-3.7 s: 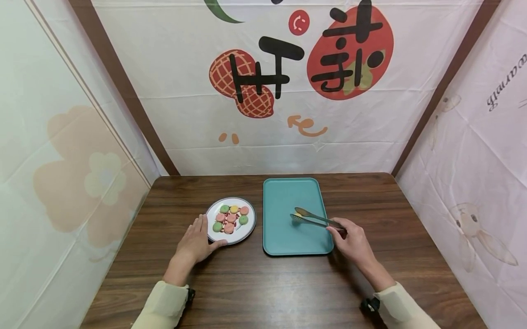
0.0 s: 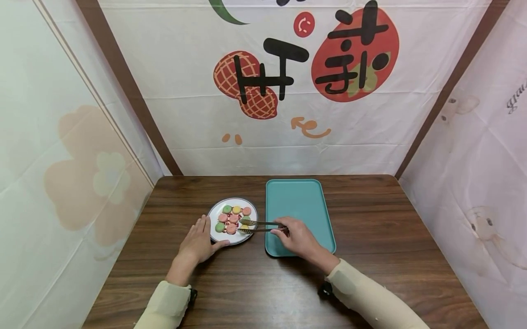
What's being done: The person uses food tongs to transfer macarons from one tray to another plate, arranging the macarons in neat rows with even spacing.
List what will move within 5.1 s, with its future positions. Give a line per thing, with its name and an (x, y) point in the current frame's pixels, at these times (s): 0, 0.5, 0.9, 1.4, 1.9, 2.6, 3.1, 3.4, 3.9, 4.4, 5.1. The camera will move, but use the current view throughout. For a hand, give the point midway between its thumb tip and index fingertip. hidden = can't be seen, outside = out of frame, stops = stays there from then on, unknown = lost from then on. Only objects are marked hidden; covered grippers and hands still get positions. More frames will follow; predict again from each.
dark food tongs: (263, 227) (262, 227) (262, 227) (263, 227) (267, 223) (285, 218) (296, 216) (302, 214) (316, 212) (327, 211) (345, 212)
right hand: (261, 227) (261, 227) (261, 227) (261, 227) (267, 225) (284, 222) (294, 220) (302, 218) (315, 217) (326, 218) (344, 218)

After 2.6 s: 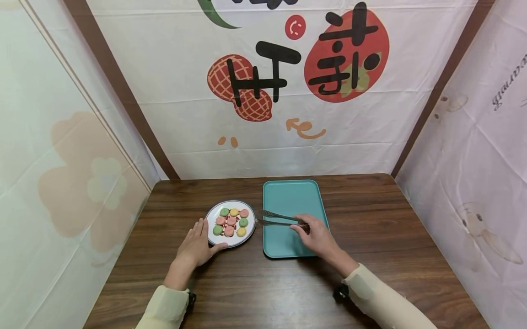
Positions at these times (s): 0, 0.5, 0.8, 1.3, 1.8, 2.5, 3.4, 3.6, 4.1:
dark food tongs: (282, 219) (293, 217) (299, 215) (312, 212) (324, 211) (341, 212) (351, 214) (351, 215) (348, 218)
right hand: (280, 223) (291, 220) (299, 219) (312, 217) (323, 218) (341, 217) (350, 220) (350, 222) (347, 231)

